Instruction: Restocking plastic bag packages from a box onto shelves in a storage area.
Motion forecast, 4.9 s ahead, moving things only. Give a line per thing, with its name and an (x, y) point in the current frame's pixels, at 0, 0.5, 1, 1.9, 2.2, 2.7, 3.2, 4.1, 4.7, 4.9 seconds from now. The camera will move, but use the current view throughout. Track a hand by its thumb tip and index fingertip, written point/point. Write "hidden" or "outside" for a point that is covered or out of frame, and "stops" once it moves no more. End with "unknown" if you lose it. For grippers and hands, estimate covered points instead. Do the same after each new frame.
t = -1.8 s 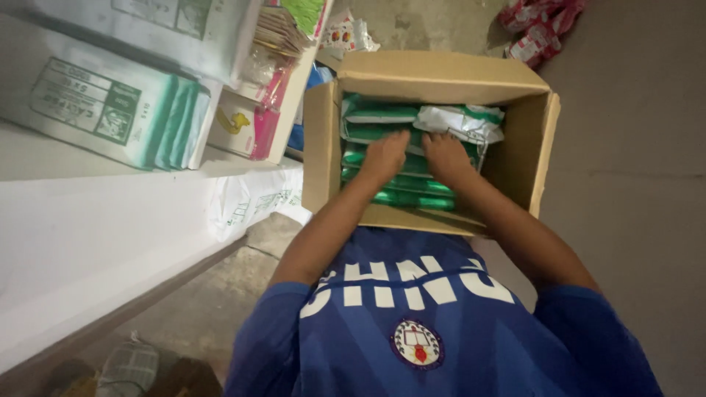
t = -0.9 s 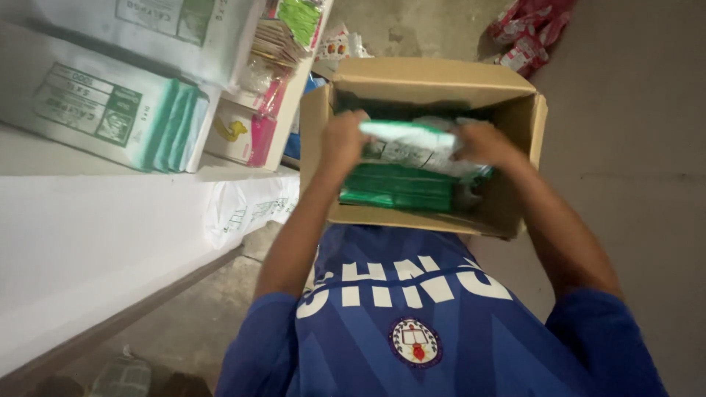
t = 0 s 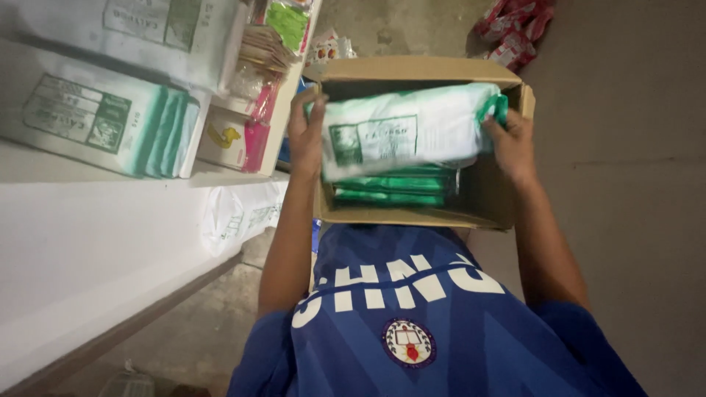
long white Calypso bag pack with green back: (408, 130) (426, 142) stops
flat white and green Calypso bag pack: (399, 163) (399, 163) (399, 155) (401, 153) (401, 164) (407, 117) (332, 147) (73, 118) (79, 124) (110, 117)
left hand: (318, 101)/(319, 96) (389, 151)/(395, 154) (389, 158)/(389, 147) (388, 149)/(386, 150) (380, 176)/(380, 169) (380, 151)/(372, 129) (317, 175)/(286, 137) (117, 183)/(136, 165) (87, 189)/(142, 152) (91, 188)/(148, 154)
right hand: (485, 119)/(480, 120) (448, 158)/(446, 140) (416, 166)/(413, 153) (416, 161)/(417, 159) (417, 182)/(419, 173) (448, 135)/(483, 92) (369, 174)/(373, 130) (151, 126)/(147, 100) outside outside

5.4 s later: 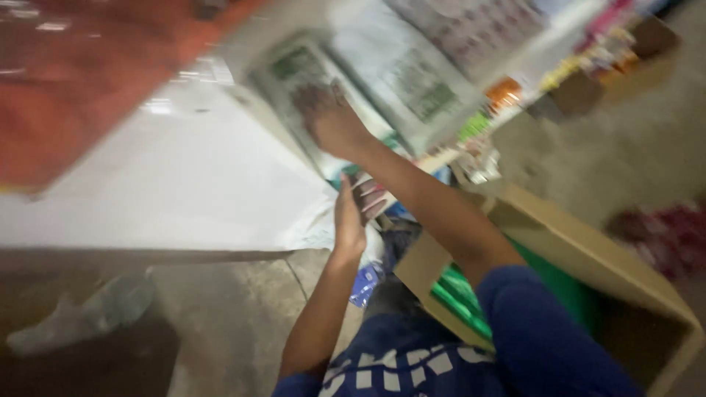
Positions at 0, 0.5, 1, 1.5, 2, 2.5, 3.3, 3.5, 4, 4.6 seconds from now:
flat white and green Calypso bag pack: (325, 108) (290, 97) stops
flat white and green Calypso bag pack: (463, 292) (463, 292) (482, 295) (483, 291) (486, 290) (485, 292) (487, 294) (491, 293) (486, 289) (491, 286)
left hand: (341, 178)/(365, 174) (473, 284)/(474, 284) (489, 288)/(486, 285) (485, 281)/(482, 278) (489, 284)/(492, 280) (516, 301)/(505, 295) (523, 317)/(509, 293) (488, 304)/(500, 281) (491, 284)/(492, 280) (486, 286)/(493, 282)
right hand: (311, 123)/(299, 98) (516, 301)/(519, 291) (505, 317)/(503, 292) (510, 304)/(513, 294) (514, 310)/(514, 293) (514, 308)/(511, 290) (515, 309)/(514, 288) (505, 310)/(518, 290) (512, 304)/(513, 292) (517, 307)/(519, 308)

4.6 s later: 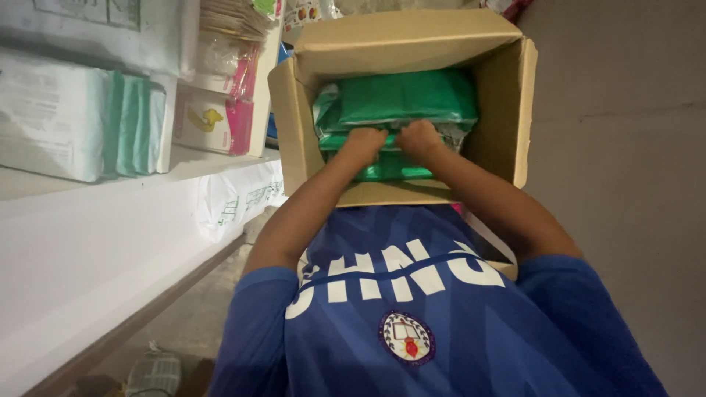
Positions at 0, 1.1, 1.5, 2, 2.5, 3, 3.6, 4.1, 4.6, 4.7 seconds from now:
flat white and green Calypso bag pack: (390, 142) (304, 99) (173, 119) (46, 110) (34, 119) outside stops
flat white and green Calypso bag pack: (393, 170) (393, 170) (393, 170) (393, 170) (393, 170) (393, 170) (378, 171) (383, 173) stops
left hand: (374, 149)/(378, 141) (215, 187)/(218, 159) (71, 217)/(81, 190) (33, 235)/(74, 206) (26, 221)/(86, 181) (341, 186)/(335, 181) (362, 181)/(358, 177) (366, 181)/(364, 176) (369, 189)/(369, 182) (368, 188)/(367, 182)
right hand: (408, 148)/(411, 148) (286, 203)/(327, 149) (218, 198)/(210, 144) (64, 178)/(40, 121) (40, 171)/(3, 116) (323, 155)/(321, 140) (393, 199)/(386, 171) (385, 197)/(392, 179) (393, 194)/(394, 181) (390, 195)/(397, 181)

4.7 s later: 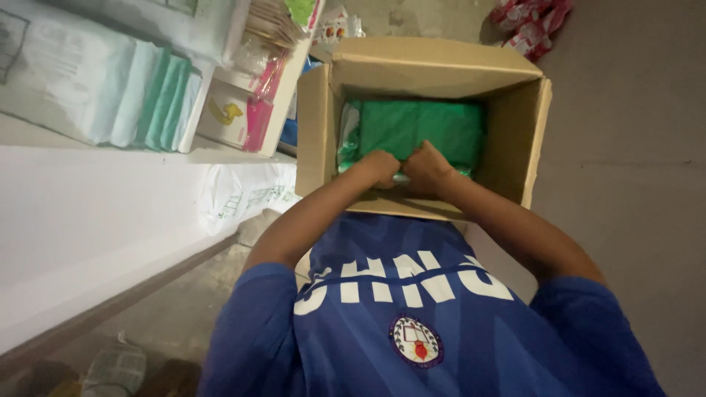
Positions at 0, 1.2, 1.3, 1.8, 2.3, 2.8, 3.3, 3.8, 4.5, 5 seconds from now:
long white Calypso bag pack with green back: (420, 129) (420, 129) (420, 129) (420, 129) (420, 129) (420, 129) (426, 125) (423, 123) (417, 141) (314, 53)
flat white and green Calypso bag pack: (400, 174) (140, 112) (135, 112) (57, 86) (41, 84) (41, 66) stops
left hand: (385, 181)/(385, 175) (76, 166)/(84, 141) (79, 171)/(90, 146) (67, 173)/(102, 151) (51, 168)/(114, 136) (375, 139)/(370, 137) (398, 134)/(409, 110) (413, 135)/(427, 115) (370, 168)/(387, 129) (241, 165)/(218, 101)
right hand: (409, 186)/(416, 174) (210, 168)/(177, 106) (188, 162)/(159, 103) (95, 142)/(59, 86) (66, 137)/(44, 70) (387, 123)/(387, 108) (446, 137)/(439, 107) (452, 127)/(445, 124) (485, 124)/(498, 73) (356, 107)/(356, 73)

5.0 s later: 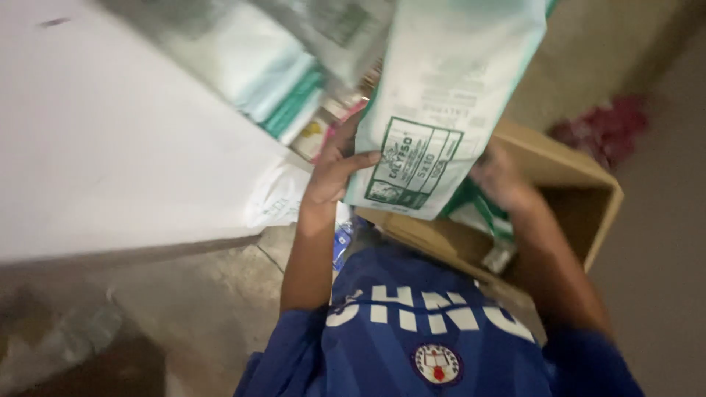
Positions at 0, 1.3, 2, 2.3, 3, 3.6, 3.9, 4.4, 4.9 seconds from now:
long white Calypso bag pack with green back: (447, 99) (188, 45) (185, 31) stops
crumpled white and green bag pack: (481, 210) (481, 210) (481, 210) (481, 210) (513, 201) (514, 183) (515, 184) (484, 171) (236, 14)
left hand: (380, 159)/(379, 108) (189, 114)/(238, 108) (409, 149)/(409, 148) (443, 199)/(442, 187) (451, 202)/(449, 173) (477, 190)/(456, 185) (486, 170)/(490, 177) (451, 143)/(472, 148) (210, 33)/(225, 16)
right hand: (469, 149)/(469, 125) (217, 84)/(210, 24) (428, 122)/(423, 112) (480, 228)/(495, 180) (481, 201)/(485, 181) (507, 176)/(503, 182) (521, 179)/(512, 177) (510, 150)/(495, 142) (335, 59)/(352, 12)

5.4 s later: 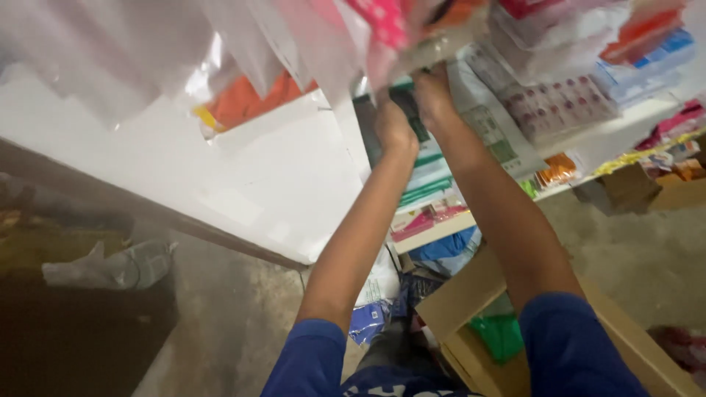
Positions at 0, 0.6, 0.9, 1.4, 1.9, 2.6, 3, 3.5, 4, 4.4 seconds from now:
open cardboard box: (546, 336) (546, 336) (546, 336) (546, 336) (524, 339) (692, 371) outside (656, 256) stops
crumpled white and green bag pack: (397, 97) (385, 89) (367, 61) (367, 61) (367, 61) (367, 61) (367, 61) (367, 61) (367, 61) hidden
folded white and green bag pack: (496, 329) (496, 329) (496, 329) (499, 299) (476, 293) (665, 302) (479, 270) (451, 275) (440, 149) (400, 105)
left hand: (382, 89)/(379, 84) (407, 99)/(368, 89) (524, 285)/(537, 280) (522, 340)/(528, 302) (499, 312)/(507, 284) (658, 328)/(705, 289) (480, 293)/(493, 259) (448, 292)/(457, 259) (419, 176)/(410, 141) (415, 194)/(385, 150)
right hand: (406, 66)/(415, 51) (398, 81)/(429, 50) (608, 233)/(601, 215) outside outside outside outside (542, 311)/(528, 293) (483, 183)/(505, 159) (423, 119)/(449, 101)

